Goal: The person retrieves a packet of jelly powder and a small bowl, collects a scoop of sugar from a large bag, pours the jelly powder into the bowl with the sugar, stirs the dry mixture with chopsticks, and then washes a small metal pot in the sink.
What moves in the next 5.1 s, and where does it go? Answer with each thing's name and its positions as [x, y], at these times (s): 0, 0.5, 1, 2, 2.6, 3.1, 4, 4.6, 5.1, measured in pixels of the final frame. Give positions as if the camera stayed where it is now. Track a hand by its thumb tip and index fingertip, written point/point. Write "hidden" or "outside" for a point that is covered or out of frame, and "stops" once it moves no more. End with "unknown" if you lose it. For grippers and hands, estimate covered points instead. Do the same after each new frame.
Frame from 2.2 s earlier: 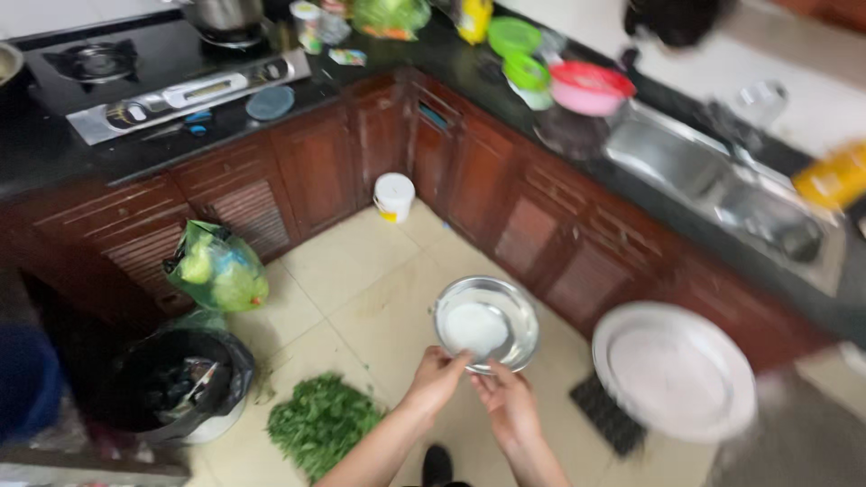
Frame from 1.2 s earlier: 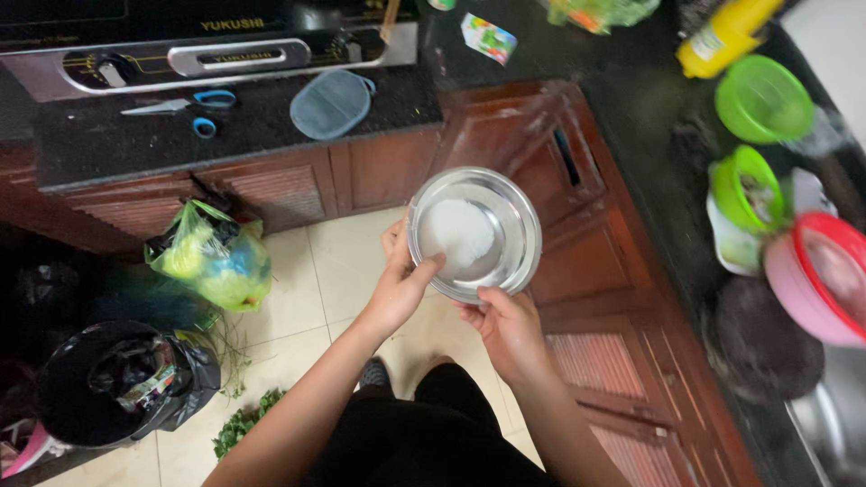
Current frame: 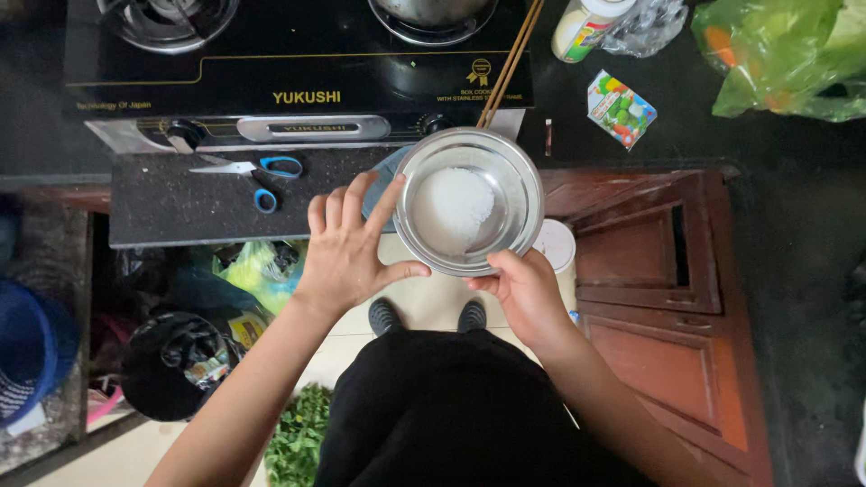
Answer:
small steel bowl: [468, 202] [466, 195] [468, 198] [485, 222] [537, 221] [570, 193] [390, 233] [299, 202] [272, 199]
colorful jelly powder packet: [621, 108] [621, 108] [621, 108] [621, 108] [621, 108] [637, 116] [651, 156] [387, 180] [289, 178]
left hand: [432, 271]/[397, 178] [422, 240]/[402, 193] [469, 275]/[455, 197] [475, 253]/[464, 232] [494, 223]/[500, 202] [533, 210]/[534, 184] [367, 273]/[367, 262] [275, 231]/[248, 209] [264, 197]/[260, 180]
right hand: [495, 254]/[477, 246] [500, 245]/[482, 236] [493, 250]/[477, 232] [507, 275]/[495, 258] [579, 259]/[564, 253] [660, 131]/[683, 112] [655, 190]/[651, 167] [397, 197]/[398, 177] [254, 191]/[226, 143]

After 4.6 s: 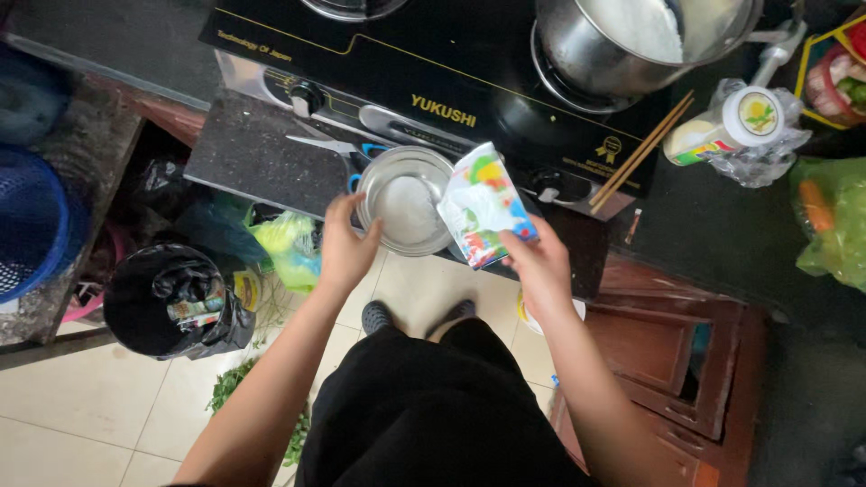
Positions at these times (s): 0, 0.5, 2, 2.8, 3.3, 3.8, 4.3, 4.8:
small steel bowl: [409, 200] [383, 184] stops
colorful jelly powder packet: [486, 207] [393, 169] [399, 178] [405, 182] [406, 183] [406, 185] [404, 183] [410, 178]
left hand: [380, 218]/[365, 190] [385, 185]/[385, 168] [378, 184]/[386, 169] [380, 187]/[383, 168] [383, 185]/[387, 170] [388, 191]/[381, 172] [389, 189]/[389, 172] [391, 186]/[390, 169]
right hand: [507, 232]/[511, 214] [393, 182]/[393, 134] [401, 186]/[406, 176] [399, 188]/[414, 176] [403, 191]/[412, 177] [402, 195]/[411, 181] [404, 193]/[412, 181] [413, 188]/[425, 173]

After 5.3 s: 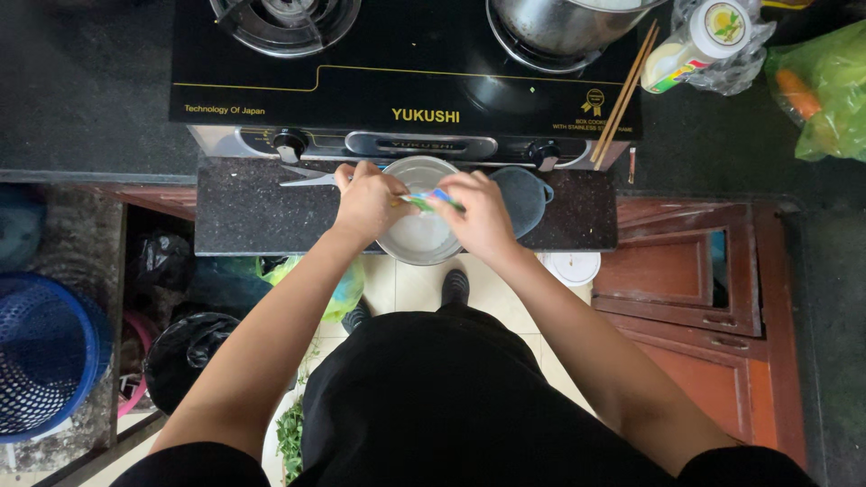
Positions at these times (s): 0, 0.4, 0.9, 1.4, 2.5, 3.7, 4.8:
left hand: [414, 214]/[405, 198] [418, 214]/[406, 196] [412, 218]/[400, 194] [424, 214]/[409, 195] [424, 216]/[416, 196] [419, 205]/[414, 183] [419, 190]/[419, 180]
right hand: [426, 210]/[434, 192] [424, 200]/[426, 189] [443, 216]/[452, 201] [440, 216]/[459, 201] [437, 217]/[447, 203] [428, 210]/[448, 193] [436, 209]/[462, 194]

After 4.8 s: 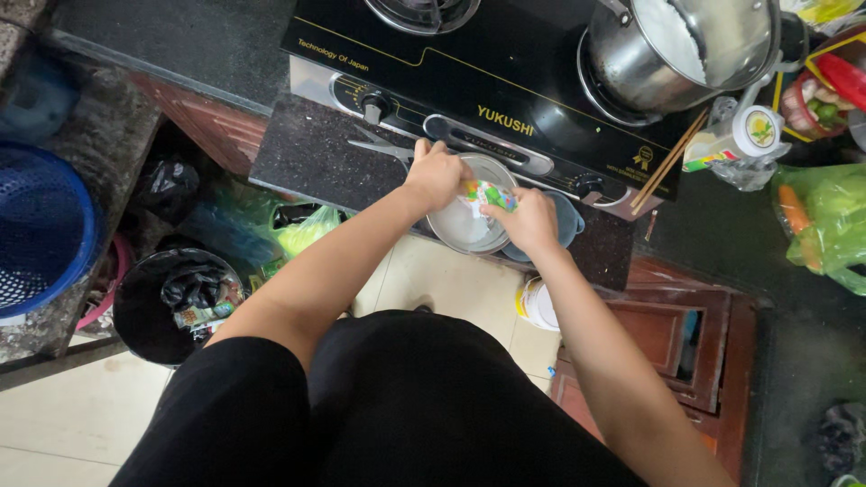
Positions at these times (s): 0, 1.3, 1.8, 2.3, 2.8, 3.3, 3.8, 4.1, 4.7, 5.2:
colorful jelly powder packet: [486, 196] [494, 187] [496, 182] [500, 180] [494, 168] [499, 178] [502, 174] [501, 174] [508, 179] [477, 126]
pair of wooden chopsticks: [668, 161] [668, 161] [668, 161] [668, 161] [668, 161] [668, 161] [668, 161] [668, 161] [668, 161] [694, 119]
left hand: [467, 191]/[468, 183] [464, 187]/[462, 181] [465, 178]/[464, 176] [456, 175]/[456, 169] [450, 176]/[445, 168] [481, 178]/[484, 166] [485, 183]/[483, 174] [482, 181]/[481, 171] [485, 182]/[479, 172] [464, 157]/[441, 163]
right hand: [482, 212]/[505, 206] [488, 199]/[511, 186] [491, 198]/[512, 193] [506, 189]/[521, 175] [516, 187]/[517, 178] [502, 186]/[507, 177] [493, 192]/[505, 180] [492, 192]/[503, 181] [506, 193]/[516, 189] [646, 144]/[642, 149]

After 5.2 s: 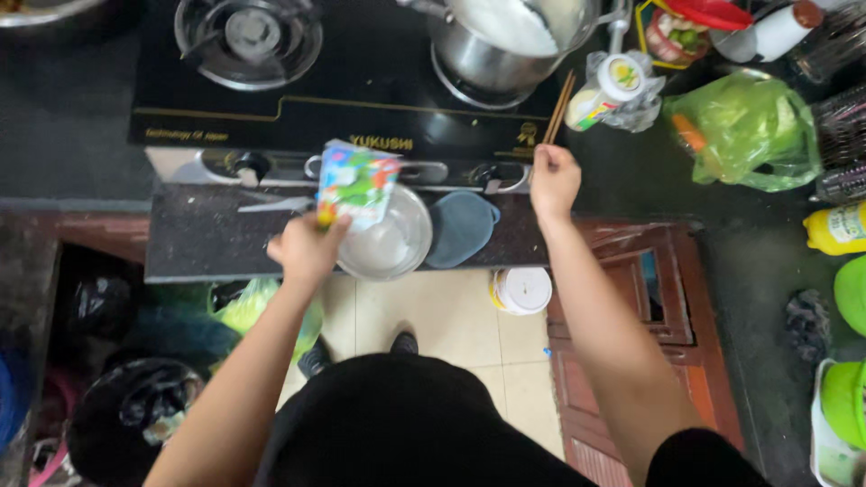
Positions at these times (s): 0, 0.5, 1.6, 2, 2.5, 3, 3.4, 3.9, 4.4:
colorful jelly powder packet: [356, 184] [306, 199] [282, 242] [294, 239] [291, 240] [286, 247] [284, 253] stops
pair of wooden chopsticks: [556, 122] [570, 117] [395, 239] [369, 265] [327, 281] [352, 279] [358, 278] [344, 278] [326, 273]
left hand: [350, 220]/[333, 231] [323, 227]/[322, 228] [321, 266]/[319, 262] [326, 268]/[321, 265] [323, 265]/[317, 264] [321, 270]/[314, 270] stops
right hand: [534, 147]/[534, 151] [555, 132]/[563, 138] [416, 218]/[430, 207] [406, 250]/[410, 241] [376, 258]/[362, 259] [389, 258]/[378, 263] [389, 258]/[379, 259] [377, 254]/[369, 250] [363, 246]/[357, 245]

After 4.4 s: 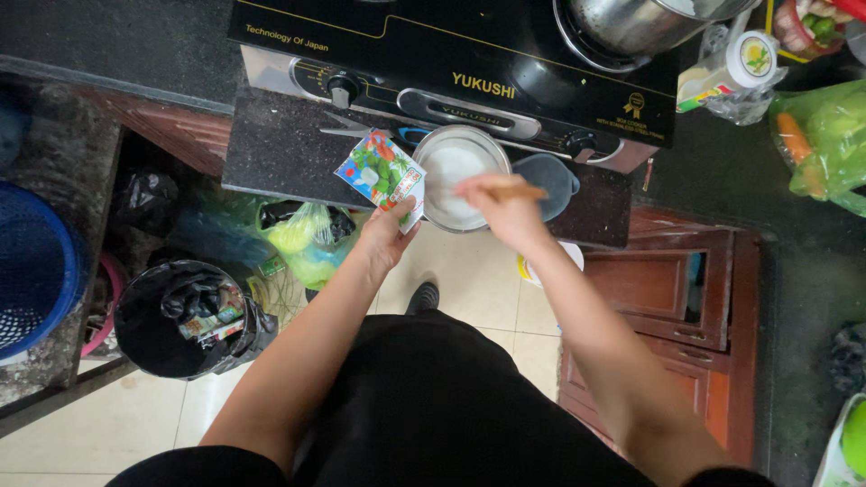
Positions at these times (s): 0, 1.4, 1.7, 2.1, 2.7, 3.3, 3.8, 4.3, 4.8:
pair of wooden chopsticks: [492, 193] [510, 196] [500, 204] [528, 178] [491, 200] [517, 176] [502, 188] [489, 195] [482, 178]
right hand: [475, 185]/[468, 183] [496, 189]/[488, 190] [484, 196]/[477, 198] [506, 181]/[498, 182] [481, 194]/[474, 197] [496, 173]/[489, 177] [485, 181]/[479, 183] [478, 189]/[470, 191] [472, 172]/[463, 176]

